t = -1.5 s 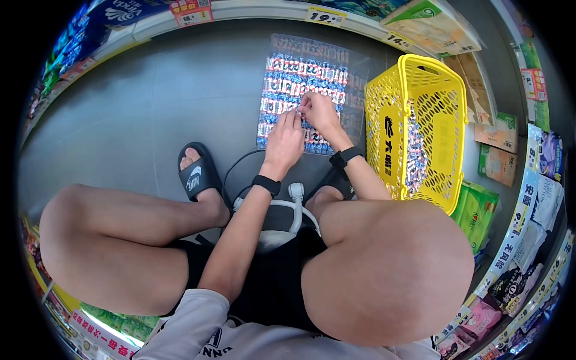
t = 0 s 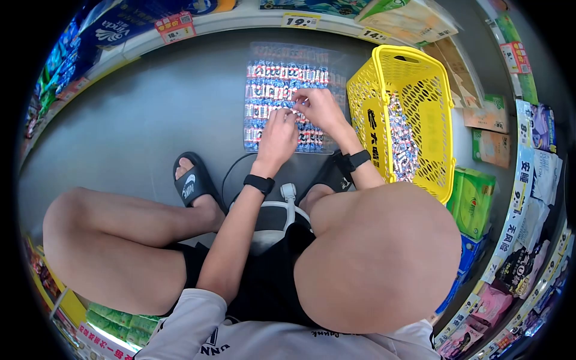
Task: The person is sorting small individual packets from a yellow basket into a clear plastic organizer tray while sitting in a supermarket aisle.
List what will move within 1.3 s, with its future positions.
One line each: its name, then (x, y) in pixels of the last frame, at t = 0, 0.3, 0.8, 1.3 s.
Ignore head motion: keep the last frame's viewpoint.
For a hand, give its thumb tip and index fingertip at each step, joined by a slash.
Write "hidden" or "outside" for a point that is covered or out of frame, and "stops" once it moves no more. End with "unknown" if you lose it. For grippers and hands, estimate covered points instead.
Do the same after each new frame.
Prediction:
small red, white and blue packet: (293, 107) (319, 102) (398, 128) (410, 140)
left hand: (294, 124)/(294, 114) (322, 118)/(321, 112) (397, 149)/(399, 140) (410, 159)/(405, 154)
right hand: (298, 104)/(297, 96) (324, 104)/(322, 95) (402, 123)/(403, 114) (411, 145)/(407, 137)

